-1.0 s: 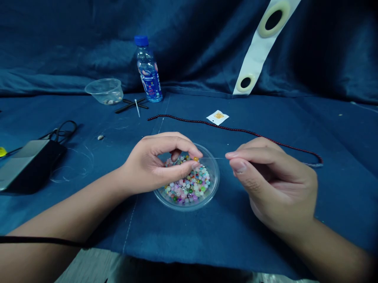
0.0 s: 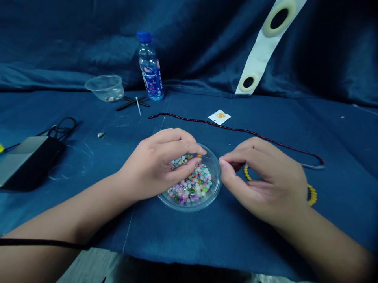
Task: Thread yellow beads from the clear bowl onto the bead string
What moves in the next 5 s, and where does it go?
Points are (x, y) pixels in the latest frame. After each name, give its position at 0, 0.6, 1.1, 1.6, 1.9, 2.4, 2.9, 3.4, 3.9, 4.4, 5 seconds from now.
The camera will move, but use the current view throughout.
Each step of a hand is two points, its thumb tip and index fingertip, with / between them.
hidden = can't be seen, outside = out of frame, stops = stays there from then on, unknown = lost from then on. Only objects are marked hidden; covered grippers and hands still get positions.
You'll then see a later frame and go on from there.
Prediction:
bead string with dark red, grey and yellow beads: (255, 134) (257, 135) (264, 136) (262, 139) (254, 135) (258, 134) (251, 134) (249, 135) (250, 134) (270, 129) (267, 129)
yellow bead: (199, 156) (204, 162) (231, 211) hidden hidden hidden hidden hidden hidden hidden hidden
left hand: (197, 157)/(204, 155) (201, 167)/(212, 161) (242, 206)/(249, 199) (223, 177)/(233, 182) (193, 159)/(200, 156) (177, 170)/(188, 169) unknown
right hand: (227, 163)/(223, 168) (215, 166)/(211, 167) (233, 204)/(235, 209) (223, 173)/(226, 180) (231, 158)/(232, 165) (236, 150)/(237, 159) (237, 150)/(237, 159) (237, 151)/(238, 160) (235, 151)/(236, 159) (236, 157)/(236, 162) (234, 186)/(233, 185)

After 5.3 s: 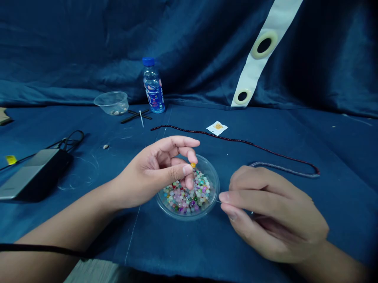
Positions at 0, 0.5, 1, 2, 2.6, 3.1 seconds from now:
yellow bead: (193, 165) (193, 166) (193, 167) (204, 187) (227, 227) hidden
left hand: (193, 170)/(202, 145) (195, 170)/(202, 147) (195, 171)/(201, 147) (204, 189)/(212, 184) (196, 196)/(202, 190) (201, 188)/(203, 184)
right hand: (226, 203)/(220, 203) (223, 196)/(219, 198) (222, 194)/(218, 195) (212, 190)/(203, 192) (205, 194)/(205, 197) (208, 188)/(208, 191)

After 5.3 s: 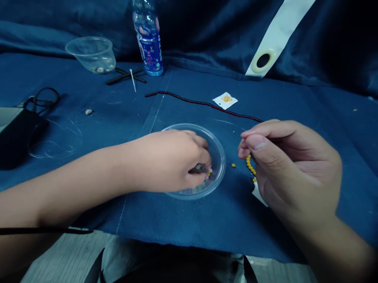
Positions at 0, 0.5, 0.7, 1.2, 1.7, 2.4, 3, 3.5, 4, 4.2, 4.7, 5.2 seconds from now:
bead string with dark red, grey and yellow beads: (258, 119) (261, 118) (263, 117) (280, 114) (282, 111) (279, 112) (277, 113) (274, 115) stops
yellow bead: (209, 174) (206, 167) (205, 164) (203, 155) (196, 136) (196, 135) (196, 136) (199, 142) (207, 152) (209, 155) (218, 162) (229, 164)
left hand: (204, 174)/(207, 176) (202, 173)/(205, 176) (205, 175)/(206, 178) (199, 158)/(206, 159) (194, 140)/(195, 137) (193, 136)/(194, 135) (194, 138)/(197, 137) (195, 142)/(202, 143) (204, 153)/(210, 153) (207, 155)/(216, 157) (212, 156)/(219, 161) (210, 154)/(212, 154)
right hand: (246, 138)/(245, 139) (245, 137)/(242, 141) (246, 137)/(241, 141) (241, 138)/(237, 142) (241, 162)/(239, 162) (235, 161)/(234, 161) (234, 159)/(231, 159) (226, 154)/(220, 157) (221, 156)/(215, 159) (221, 157)/(214, 161) (212, 164)/(209, 166) (216, 169)/(215, 169)

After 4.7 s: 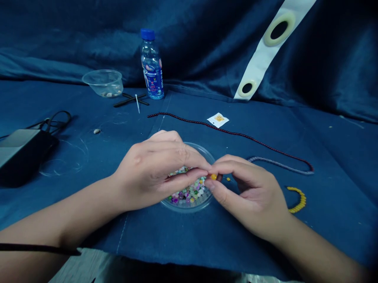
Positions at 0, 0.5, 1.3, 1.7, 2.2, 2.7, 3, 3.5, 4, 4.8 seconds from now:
yellow bead: (213, 177) (223, 178) (230, 187) stops
left hand: (207, 171)/(212, 176) (205, 170)/(206, 170) (204, 165)/(205, 162) (204, 166)/(207, 161) (203, 171)/(208, 170) (184, 156)/(189, 156) (173, 166)/(174, 168) (181, 176)/(187, 177) (198, 194)/(199, 190) (195, 183)/(198, 182)
right hand: (208, 179)/(205, 180) (211, 183)/(210, 183) (218, 171)/(219, 170) (213, 173)/(214, 158) (211, 174)/(207, 177) (226, 158)/(225, 163) stops

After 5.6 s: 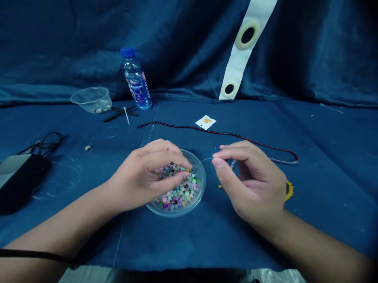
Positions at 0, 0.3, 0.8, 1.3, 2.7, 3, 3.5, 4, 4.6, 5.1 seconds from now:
bead string with dark red, grey and yellow beads: (240, 136) (233, 138) (230, 140) stops
yellow bead: (188, 170) (185, 170) (182, 165) (181, 162) (182, 161) (182, 162) (183, 162) (183, 162) (190, 171) (191, 170)
left hand: (186, 172)/(191, 170) (186, 173)/(184, 169) (178, 167)/(180, 167) (177, 164)/(179, 164) (179, 164)/(180, 163) (178, 165)/(179, 164) (179, 165)/(180, 164) (178, 165)/(179, 165) (183, 176)/(184, 173) (186, 174)/(190, 172)
right hand: (216, 161)/(214, 162) (214, 165)/(214, 167) (208, 177)/(203, 184) (204, 180)/(196, 187) (201, 179)/(197, 185) (200, 180)/(195, 185) (200, 180)/(197, 184) (200, 178)/(197, 181) (198, 173)/(190, 176) (196, 174)/(190, 176)

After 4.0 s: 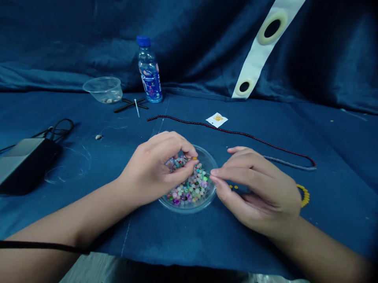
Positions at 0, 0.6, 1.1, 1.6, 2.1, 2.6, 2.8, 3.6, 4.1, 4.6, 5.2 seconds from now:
bead string with dark red, grey and yellow beads: (253, 137) (250, 137) (251, 137) (251, 138) (249, 139) (250, 140) (249, 140) (250, 140) (242, 138) (238, 138) (237, 138)
yellow bead: (194, 158) (201, 168) (202, 166) (209, 171) (217, 176) (226, 183) (231, 186) stops
left hand: (191, 160)/(193, 160) (197, 171)/(199, 168) (201, 170)/(205, 168) (197, 165)/(207, 155) (201, 167)/(205, 160) (198, 167)/(202, 163) (200, 168)/(206, 163) (198, 175)/(212, 164) (193, 174)/(193, 176) (179, 185)/(166, 192) (183, 182)/(168, 189)
right hand: (216, 175)/(214, 178) (213, 170)/(206, 173) (211, 171)/(206, 172) (208, 175)/(206, 163) (215, 171)/(216, 175) (213, 176)/(215, 181) (223, 174)/(222, 174) (209, 176)/(208, 179) (223, 161)/(223, 162) (228, 155)/(229, 157) (229, 155)/(231, 157)

